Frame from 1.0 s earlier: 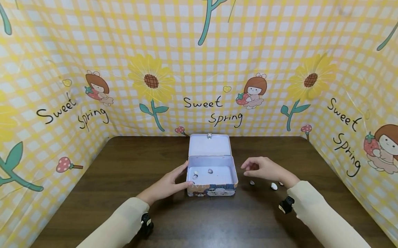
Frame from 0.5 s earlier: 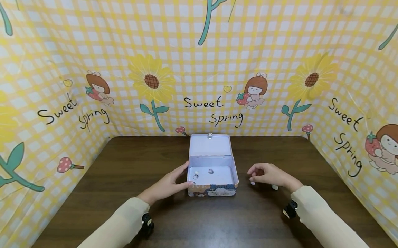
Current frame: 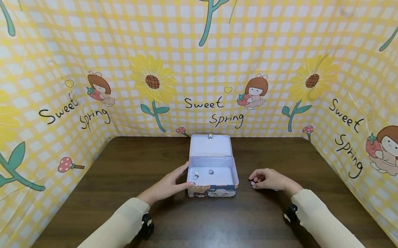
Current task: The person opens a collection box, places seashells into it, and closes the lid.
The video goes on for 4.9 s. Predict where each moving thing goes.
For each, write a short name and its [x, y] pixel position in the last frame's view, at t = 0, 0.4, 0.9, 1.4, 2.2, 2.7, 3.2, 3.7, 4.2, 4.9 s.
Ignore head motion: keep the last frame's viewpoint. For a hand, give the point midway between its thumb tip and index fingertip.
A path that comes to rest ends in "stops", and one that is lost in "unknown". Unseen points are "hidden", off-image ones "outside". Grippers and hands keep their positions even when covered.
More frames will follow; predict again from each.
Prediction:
small gray-purple seashell: [252, 183] [252, 183] [252, 183] [252, 182] [249, 169] [233, 163] [222, 166] [217, 167] [216, 167] [201, 183]
right hand: [244, 182] [243, 183] [243, 183] [244, 182] [239, 170] [224, 166] [212, 167] [207, 170] [207, 171] [213, 169]

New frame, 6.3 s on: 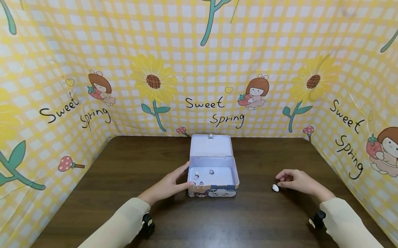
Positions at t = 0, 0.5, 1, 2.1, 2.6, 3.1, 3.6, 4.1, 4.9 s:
small pale seashell: [283, 184] [283, 184] [283, 183] [269, 175] [255, 171] [239, 167] [226, 167] [218, 168] hidden
right hand: [269, 181] [273, 183] [273, 184] [260, 175] [246, 171] [231, 167] [217, 167] [210, 170] [211, 168]

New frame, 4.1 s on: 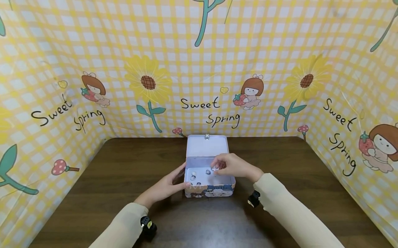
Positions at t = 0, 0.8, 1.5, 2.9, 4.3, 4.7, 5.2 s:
larger white seashell: [271, 186] [271, 186] [271, 186] [271, 186] [252, 176] [245, 171] [232, 168]
right hand: [206, 170] [207, 168] [229, 168] [259, 187] [242, 178] [234, 173] [223, 170]

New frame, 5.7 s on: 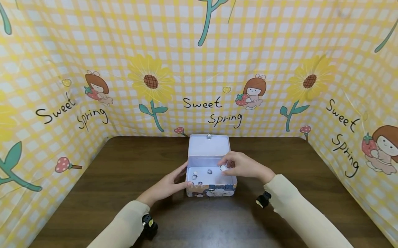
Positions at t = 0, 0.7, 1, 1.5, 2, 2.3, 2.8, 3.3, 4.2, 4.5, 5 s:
right hand: [214, 170] [208, 171] [208, 171] [213, 163] [220, 158] [223, 155] [225, 148] [223, 148] [223, 148] [224, 146] [224, 144]

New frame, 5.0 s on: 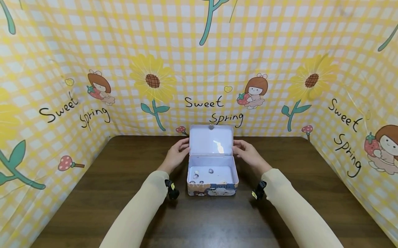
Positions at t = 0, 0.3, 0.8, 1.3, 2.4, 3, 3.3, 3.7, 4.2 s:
cartoon tin box with hinged lid: [211, 162] [211, 162] [212, 162] [212, 164] [212, 166] [212, 168] [212, 170] [212, 172] [212, 174]
left hand: [184, 142] [184, 142] [184, 140] [184, 137] [183, 141] [183, 146] [183, 148] [183, 151] [184, 154]
right hand: [225, 144] [226, 143] [227, 144] [227, 146] [226, 154] [214, 156] [209, 156] [205, 161] [204, 167]

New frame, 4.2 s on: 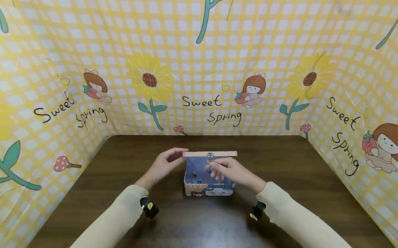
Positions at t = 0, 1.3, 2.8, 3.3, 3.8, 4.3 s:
left hand: [181, 154] [182, 171] unknown
right hand: [202, 166] [201, 189] [200, 200] [201, 199] [202, 200] [210, 199]

